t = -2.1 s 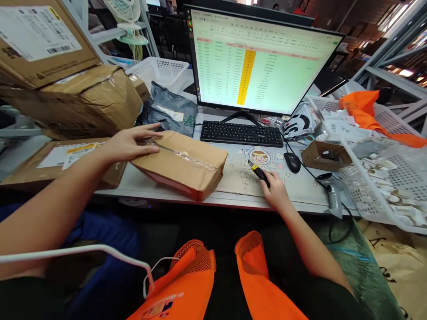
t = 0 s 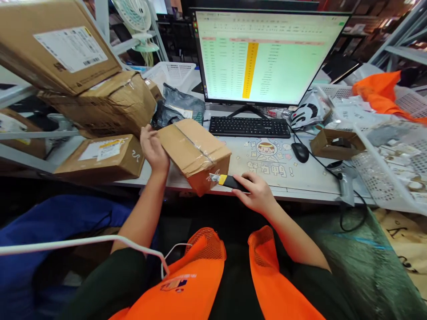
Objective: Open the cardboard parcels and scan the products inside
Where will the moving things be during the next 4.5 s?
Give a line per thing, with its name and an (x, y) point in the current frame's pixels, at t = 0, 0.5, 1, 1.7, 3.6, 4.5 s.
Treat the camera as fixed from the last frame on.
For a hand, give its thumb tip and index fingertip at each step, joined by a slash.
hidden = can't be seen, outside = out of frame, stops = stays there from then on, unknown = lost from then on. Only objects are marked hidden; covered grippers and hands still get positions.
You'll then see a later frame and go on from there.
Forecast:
taped brown cardboard parcel: (195, 155) (191, 153) (195, 156) (223, 168) (224, 160) (226, 171)
black and yellow utility knife: (228, 181) (221, 177) (272, 178) (273, 159) hidden (293, 176)
bunch of white sachets: hidden hidden hidden hidden (222, 151) (268, 135)
left hand: (155, 144)/(162, 138) (194, 170)/(199, 167) (170, 157)/(168, 139) (210, 178)/(205, 162) (195, 133)/(188, 142) (251, 133)/(245, 126)
right hand: (235, 190)/(231, 177) (232, 181)/(232, 167) (273, 186)/(271, 176) (273, 164)/(271, 155) (228, 166)/(232, 159) (277, 169)/(280, 148)

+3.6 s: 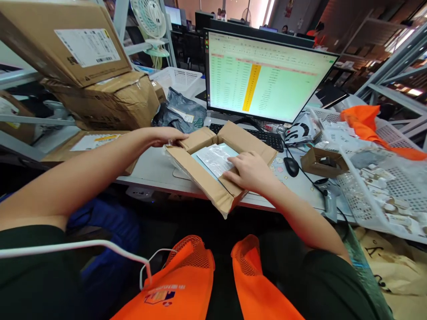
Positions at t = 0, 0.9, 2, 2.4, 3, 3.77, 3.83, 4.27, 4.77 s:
taped brown cardboard parcel: (219, 167) (221, 177) (218, 170) (220, 166) (224, 173) (226, 167) (224, 165) (192, 157) (180, 152)
bunch of white sachets: (219, 158) (261, 149) (272, 173) stops
small white-capped bottle: hidden (239, 187) hidden hidden (296, 151) (274, 151) stops
thick pale blue product box: hidden (218, 176) (218, 176) (218, 176) (218, 176) (218, 176) (218, 176) (188, 166) (176, 148)
flat white beauty product box: hidden (237, 156) (237, 156) (237, 156) (237, 156) (237, 156) (237, 156) (214, 162) hidden
left hand: (194, 138)/(186, 146) (247, 145)/(243, 137) (227, 198)/(235, 194) (233, 189)/(229, 190) (271, 171)/(282, 153) (223, 157)/(217, 145) (225, 157)/(218, 145) (219, 137)/(204, 133) (215, 155)/(208, 152)
right hand: (222, 173)/(227, 166) (268, 180)/(272, 161) unknown

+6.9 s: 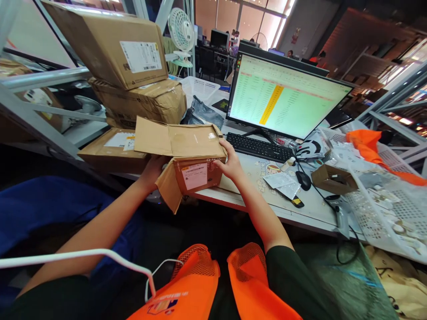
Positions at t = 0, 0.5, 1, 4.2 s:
taped brown cardboard parcel: (187, 158) (193, 160) (193, 163) (199, 173)
thick pale blue product box: hidden hidden (151, 177) (262, 207)
right hand: (212, 163)/(218, 141) (215, 162)/(220, 141) (217, 161)/(220, 140) (292, 262)/(278, 208)

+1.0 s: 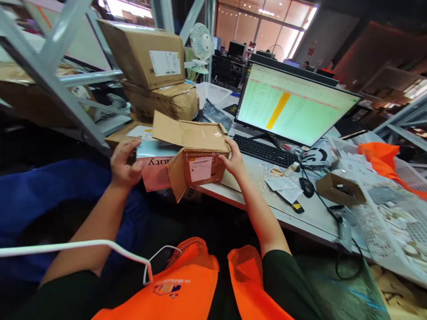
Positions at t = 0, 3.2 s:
thick pale blue product box: (157, 164) (244, 188)
left hand: (142, 161)/(135, 149) (236, 218)/(229, 187)
right hand: (218, 156)/(223, 138) (275, 252)/(271, 205)

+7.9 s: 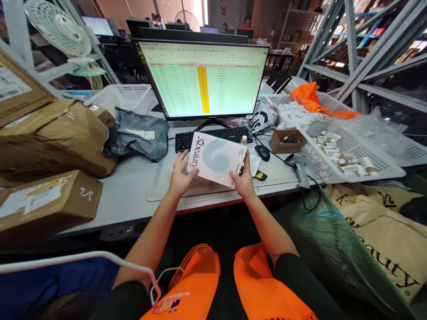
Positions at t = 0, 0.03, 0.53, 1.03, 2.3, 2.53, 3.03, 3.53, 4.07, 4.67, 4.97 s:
thick pale blue product box: (217, 159) (216, 160) (212, 187) (218, 192) (185, 182) (181, 180) (128, 178) stops
flat white beauty product box: hidden hidden (208, 159) (208, 159) (208, 159) (208, 159) (208, 159) (209, 160) (197, 157) (184, 181) (186, 180)
gray barcode scanner: (301, 172) (301, 172) (301, 172) (301, 172) (293, 184) (244, 204) (262, 205) (241, 177) (264, 194) (281, 198) (292, 207)
left hand: (201, 167)/(195, 158) (199, 168)/(193, 158) (186, 172)/(195, 163) unknown
right hand: (227, 170)/(240, 150) (227, 172)/(241, 150) (228, 190)/(233, 159) (244, 175)/(230, 163) (279, 190)/(278, 184) (244, 220)/(238, 202) (255, 222)/(253, 211) (236, 190)/(232, 185) (251, 208)/(254, 214) (267, 209)/(269, 217) (279, 215)/(280, 218)

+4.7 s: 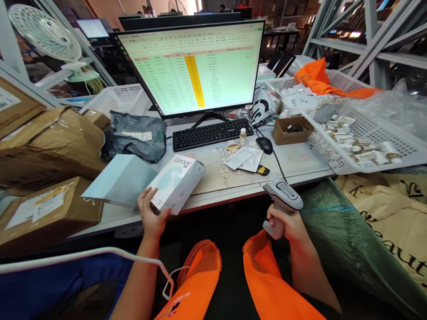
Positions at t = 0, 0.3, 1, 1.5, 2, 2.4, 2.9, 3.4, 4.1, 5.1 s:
bunch of white sachets: (244, 159) (244, 159) (246, 157) (239, 159) (238, 160) (251, 162) (251, 162) (251, 162) (251, 162) (293, 82)
small white-capped bottle: (243, 137) (243, 137) (243, 137) (243, 137) (243, 137) (243, 137) (249, 150) (242, 168) (232, 168) (226, 160)
gray barcode scanner: (283, 196) (296, 204) (296, 211) (271, 204) (268, 204) (289, 204) (296, 206) (285, 209) (308, 153) hidden
left hand: (172, 203)/(162, 188) (198, 203)/(185, 187) (239, 159)/(234, 154) (243, 169)/(237, 167) (239, 169)/(234, 165) (241, 148)/(235, 137) (256, 151)/(252, 143) (247, 175)/(246, 167) (237, 160)/(233, 160) (222, 150)/(224, 154)
right hand: (268, 209)/(270, 217) (282, 214)/(283, 216) (282, 223)/(284, 230) (263, 220)/(266, 219) (263, 220)/(265, 218) (277, 218)/(281, 225) (283, 217)/(287, 226) (274, 225)/(281, 233) (295, 153)/(295, 153) (287, 98)/(291, 91)

